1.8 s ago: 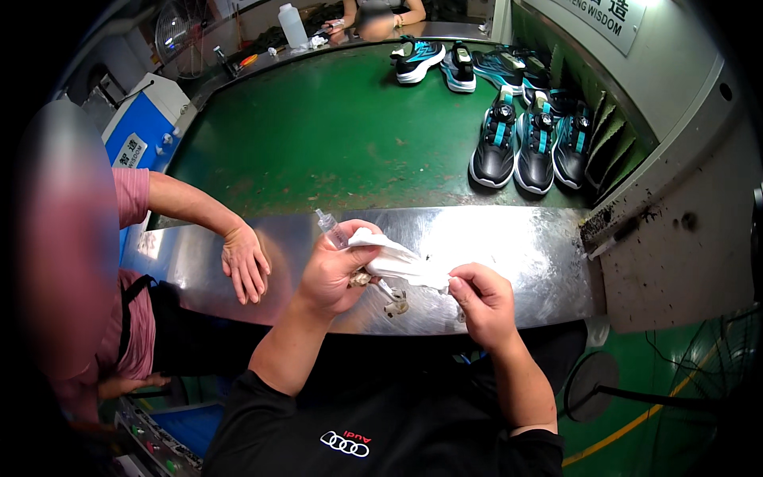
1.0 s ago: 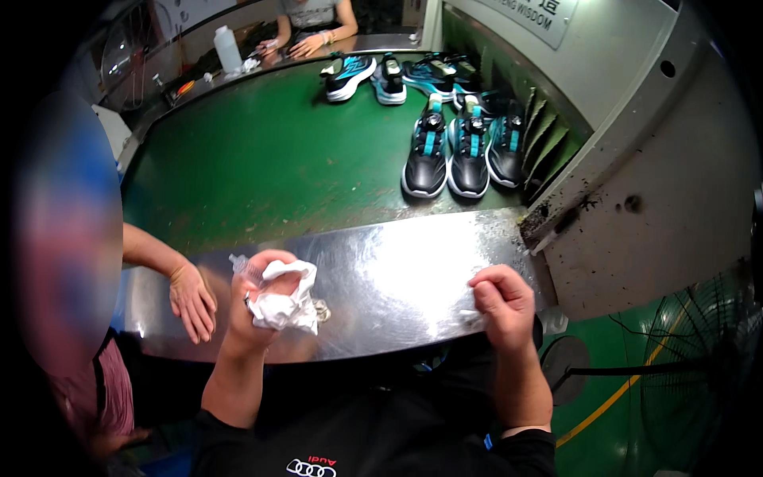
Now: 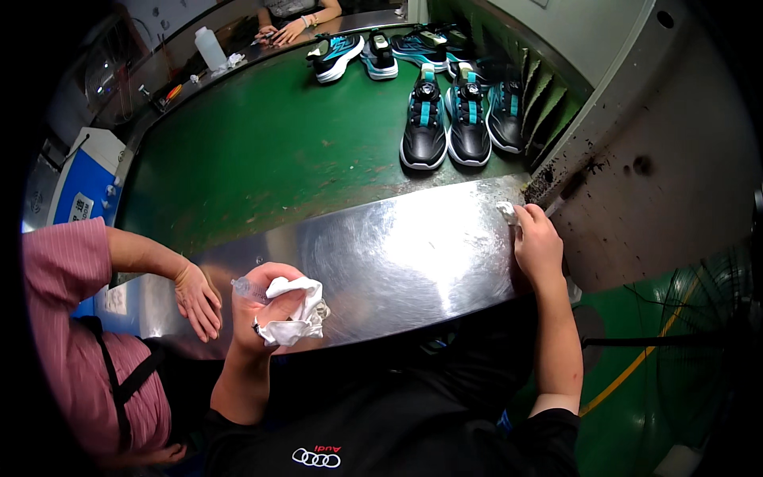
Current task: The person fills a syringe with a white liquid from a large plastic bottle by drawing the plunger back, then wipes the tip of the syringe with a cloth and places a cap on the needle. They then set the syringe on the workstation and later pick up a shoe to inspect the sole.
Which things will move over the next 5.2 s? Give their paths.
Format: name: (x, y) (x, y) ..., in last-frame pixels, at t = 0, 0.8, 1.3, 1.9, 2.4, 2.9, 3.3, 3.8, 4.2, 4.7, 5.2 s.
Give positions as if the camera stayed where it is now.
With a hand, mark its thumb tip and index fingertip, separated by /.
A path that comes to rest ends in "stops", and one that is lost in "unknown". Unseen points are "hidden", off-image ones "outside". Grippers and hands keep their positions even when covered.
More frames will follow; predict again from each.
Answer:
clear plastic syringe with wrapped plunger: (268, 299) (331, 280) (289, 265) hidden hidden hidden hidden (366, 324) hidden hidden hidden
larger white wiping cloth: (294, 316) (354, 293) (332, 269) (390, 241) (378, 263) (371, 274) (391, 268) (375, 286) (366, 301) (382, 318) (368, 315)
small torn white cloth strip: (507, 212) (533, 238) stops
left hand: (299, 290)/(297, 279) (360, 275)/(357, 265) (324, 254)/(324, 248) (327, 218)/(326, 205) (344, 246)/(345, 236) (361, 276)/(363, 267) (342, 280)/(345, 269) (375, 311)/(394, 309) (367, 320)/(371, 314) (361, 329)/(374, 315) (357, 334)/(368, 317)
right hand: (522, 228)/(518, 212) (362, 295)/(356, 244) (362, 281)/(340, 270) (437, 249)/(416, 258) (416, 273)/(401, 262) (373, 279)/(368, 263) (407, 257)/(398, 257) (407, 294)/(393, 276) (379, 312)/(378, 305) (388, 315)/(381, 298) (380, 317)/(374, 309)

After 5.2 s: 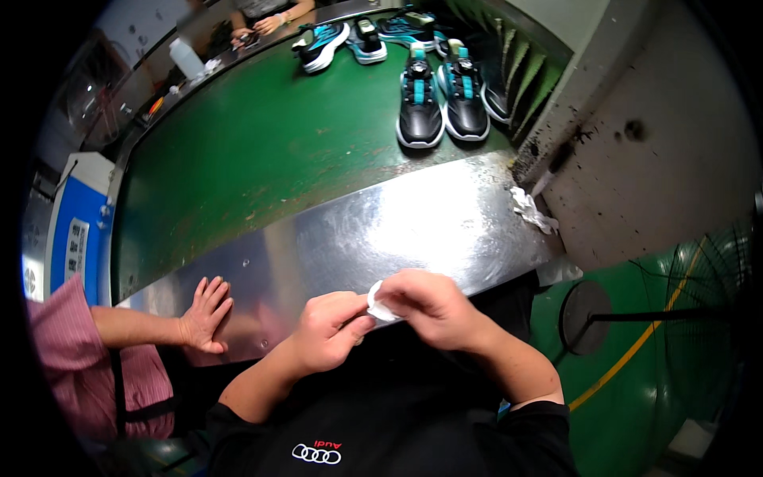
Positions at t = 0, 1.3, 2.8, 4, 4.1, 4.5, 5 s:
clear plastic syringe with wrapped plunger: hidden hidden (351, 288) (371, 286) (372, 288) (372, 287) (375, 281)
larger white wiping cloth: (379, 303) (393, 308) (510, 205) stops
small syringe needle tip: hidden hidden hidden (405, 292) (400, 290) (393, 294) (390, 295)
left hand: (369, 322)/(379, 304) (378, 324)/(386, 308) (355, 298)/(352, 275) (385, 296)/(389, 289) (388, 298)/(390, 296) (388, 296)/(389, 299) (385, 297)/(386, 303)
right hand: (390, 303)/(384, 296) (401, 305)/(399, 298) (479, 224)/(479, 217) (411, 285)/(411, 280) (412, 286)/(410, 281) (411, 295)/(404, 284) (411, 299)/(402, 291)

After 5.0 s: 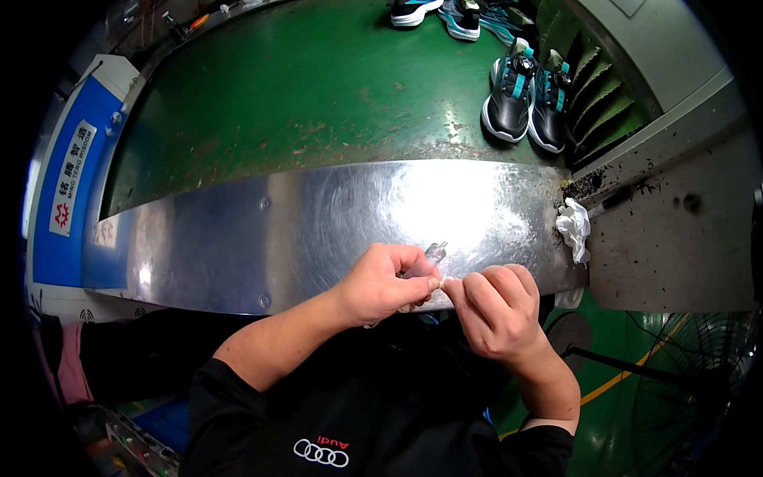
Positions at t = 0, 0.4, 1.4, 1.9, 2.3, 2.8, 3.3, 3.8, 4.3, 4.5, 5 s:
clear plastic syringe with wrapped plunger: (424, 264) (424, 264) (412, 301) (420, 282) (424, 294) (402, 306) (356, 319) (302, 328) (212, 337) (191, 344) (202, 350)
small syringe needle tip: (441, 283) (442, 282) (464, 294) (456, 283) hidden hidden hidden hidden (152, 248) (128, 266) (130, 264)
left hand: (432, 283)/(430, 289) (434, 283)/(429, 289) (423, 314)/(433, 297) (423, 294)/(425, 278) (429, 306)/(429, 286) (400, 317)/(401, 299) (354, 324)/(347, 320) (294, 261)/(310, 249) (160, 291)/(214, 298) (136, 302)/(184, 305) (128, 319)/(189, 347)
right hand: (464, 293)/(461, 282) (462, 286)/(462, 278) (470, 302)/(474, 289) (467, 297)/(472, 293) (473, 298)/(475, 294) (446, 315)/(439, 311) (395, 332)/(393, 323) (420, 310)/(423, 250) (292, 369)/(259, 303) (250, 390)/(186, 345) (267, 378)/(205, 358)

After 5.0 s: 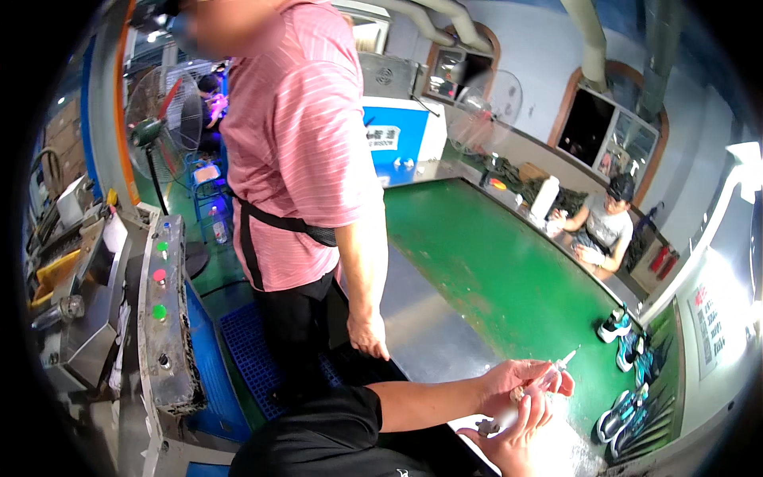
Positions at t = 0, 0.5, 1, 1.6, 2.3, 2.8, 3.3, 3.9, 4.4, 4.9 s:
clear plastic syringe with wrapped plunger: (528, 392) (551, 404) (571, 420) (577, 441) (586, 439) (580, 440) (578, 440) (576, 436) (572, 424) (556, 405)
small syringe needle tip: (569, 357) (577, 377) (595, 393) (593, 424) (603, 422) (597, 423) (595, 421) (594, 416) (583, 397) (573, 378)
left hand: (550, 361)/(557, 389) (558, 386)/(573, 409) (585, 404)/(592, 427) (593, 426)/(599, 443) (602, 425)/(607, 441) (595, 426)/(601, 444) (593, 424)/(599, 444) (586, 420)/(593, 441) (583, 410)/(592, 430) (562, 387)/(574, 407)
right hand: (464, 429)/(518, 395) (499, 431)/(531, 412) (532, 440)/(550, 425) (556, 454)/(559, 443) (564, 447)/(563, 440) (561, 451)/(554, 444) (556, 448)/(554, 444) (554, 450)/(550, 440) (551, 442)/(548, 432) (538, 424)/(534, 412)

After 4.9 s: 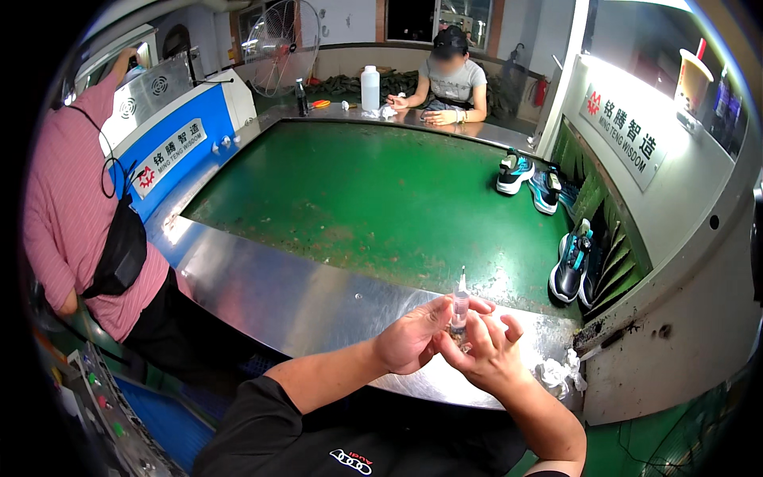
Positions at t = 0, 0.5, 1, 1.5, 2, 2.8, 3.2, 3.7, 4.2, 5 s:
clear plastic syringe with wrapped plunger: (459, 318) (500, 368) (570, 358) (563, 350) (524, 391) (550, 384) (549, 392) (522, 403) (512, 397) (494, 314)
small syringe needle tip: (463, 277) (545, 308) (589, 325) (580, 316) (560, 332) (524, 358) (526, 364) hidden hidden (522, 286)
left hand: (444, 300)/(483, 311) (448, 299)/(459, 293) (446, 314)/(459, 299) (444, 318)/(464, 302) (442, 318)/(460, 293) (433, 315)/(455, 286) (442, 314)/(455, 289) (446, 312)/(447, 314) (445, 314)/(442, 315) (427, 292)/(429, 295)
right hand: (458, 341)/(436, 337) (467, 410)/(494, 370) (527, 398)/(571, 354) (522, 392)/(563, 347) (494, 436)/(523, 382) (594, 411)/(557, 376) (591, 419)/(556, 383) (496, 456)/(526, 397) (488, 448)/(514, 389) (439, 353)/(498, 305)

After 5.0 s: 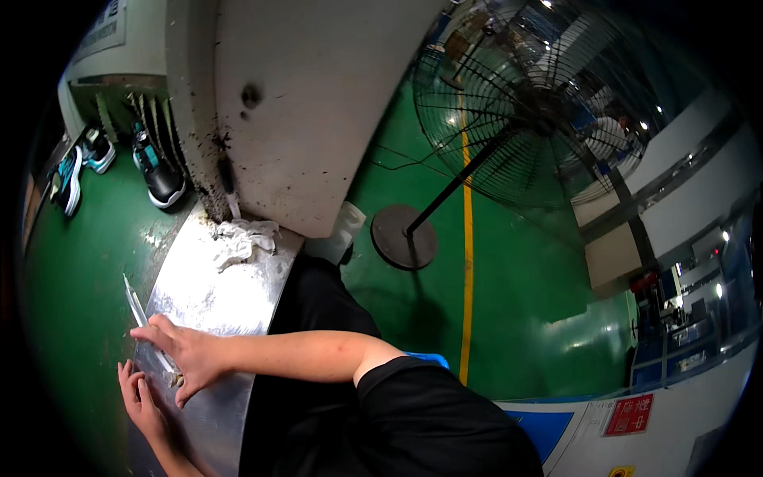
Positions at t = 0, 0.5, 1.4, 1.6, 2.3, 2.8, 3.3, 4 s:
clear plastic syringe with wrapped plunger: (148, 332) (143, 330) (149, 370) (146, 367) (266, 274) (270, 273) (260, 286) (254, 331)
small syringe needle tip: (125, 281) (120, 300) (113, 331) (110, 328) (225, 278) (229, 278) hidden hidden
left hand: (136, 383)/(139, 380) (150, 382)/(147, 379) (133, 397)/(137, 391) (133, 396)/(137, 391) (145, 418)/(134, 399) (146, 420)/(134, 401) (131, 406)/(133, 402) (137, 408)/(135, 401)
right hand: (191, 405)/(136, 329) (183, 397)/(139, 337) (188, 400)/(152, 401) (189, 403)/(143, 389) (324, 256)/(260, 260) (330, 248)/(264, 259) (321, 260)/(253, 273) (314, 390)/(251, 311)

